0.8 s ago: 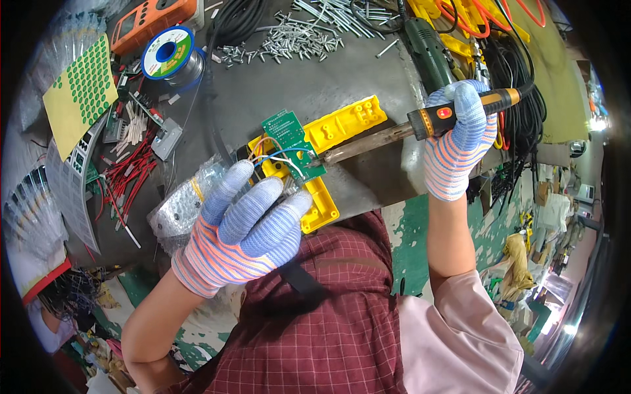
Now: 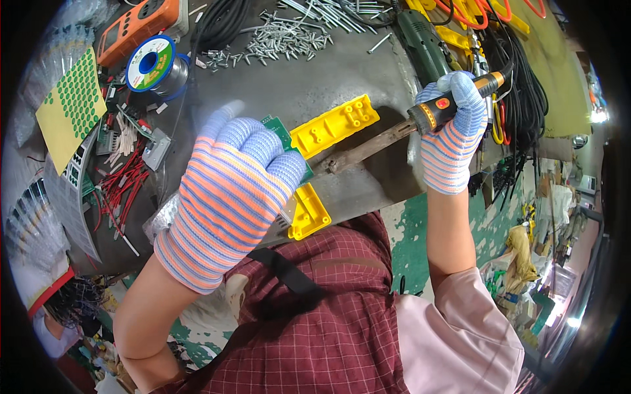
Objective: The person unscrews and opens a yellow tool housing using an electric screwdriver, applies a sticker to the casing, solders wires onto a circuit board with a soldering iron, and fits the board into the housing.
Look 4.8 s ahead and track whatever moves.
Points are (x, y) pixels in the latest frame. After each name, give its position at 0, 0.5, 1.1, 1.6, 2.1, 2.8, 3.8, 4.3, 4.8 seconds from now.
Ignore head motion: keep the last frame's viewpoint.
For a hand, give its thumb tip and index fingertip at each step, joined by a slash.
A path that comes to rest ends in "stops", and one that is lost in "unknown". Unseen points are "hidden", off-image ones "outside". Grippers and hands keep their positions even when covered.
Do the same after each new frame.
black and orange soldering iron: (431, 113) (412, 95) (396, 91) (438, 96) outside outside hidden hidden hidden
green circuit board with heat sink: (289, 150) (290, 156) (292, 158) (292, 159) (295, 152) (281, 146) (296, 157) (297, 166) (297, 167)
black power cable: (192, 98) (192, 98) (192, 98) (192, 98) (192, 98) (192, 98) (211, 81) (212, 87) (217, 87)
left hand: (277, 176)/(290, 162) (268, 180)/(279, 161) (280, 176)/(289, 156) (273, 179)/(283, 158) (281, 179)/(283, 159) (271, 177)/(268, 168) (247, 161)/(254, 112) (242, 159)/(243, 127) (250, 154)/(254, 133)
right hand: (458, 78)/(455, 80) (434, 60)/(430, 64) (413, 52)/(410, 54) (462, 64)/(456, 68) outside outside (307, 246)/(280, 218) (310, 253)/(284, 222) (317, 255)/(293, 222)

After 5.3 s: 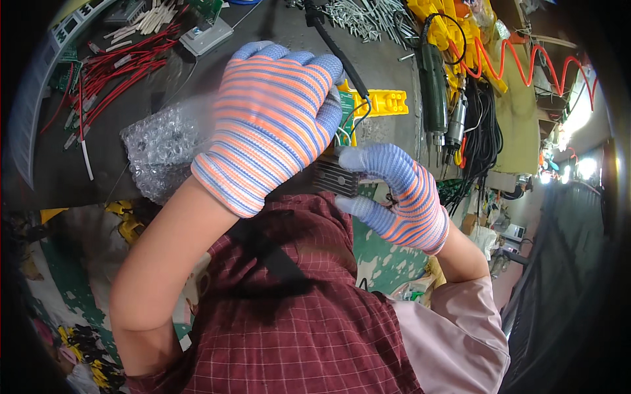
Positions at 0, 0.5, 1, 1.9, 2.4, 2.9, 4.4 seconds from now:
green circuit board with heat sink: (344, 120) (346, 125) (343, 119) (338, 107) (314, 115) (349, 119) (330, 118)
yellow tool housing half: (367, 102) (367, 102) (367, 102) (367, 102) (367, 102) (367, 102) (343, 98)
black power cable: (314, 15) (312, 17) (311, 16) (324, 7) (324, 7) (324, 7) (318, 27)
left hand: (328, 93)/(322, 65) (330, 97)/(325, 73) (330, 101)/(326, 73) (401, 218)/(371, 183) (393, 202)/(352, 178) (301, 166)/(288, 125) (269, 152)/(314, 110)
right hand: (343, 204)/(344, 161) (351, 202)/(350, 166) (342, 198)/(330, 165) (308, 151)/(261, 91) (369, 125)/(264, 92) (295, 245)/(293, 215) (338, 138)/(330, 108)

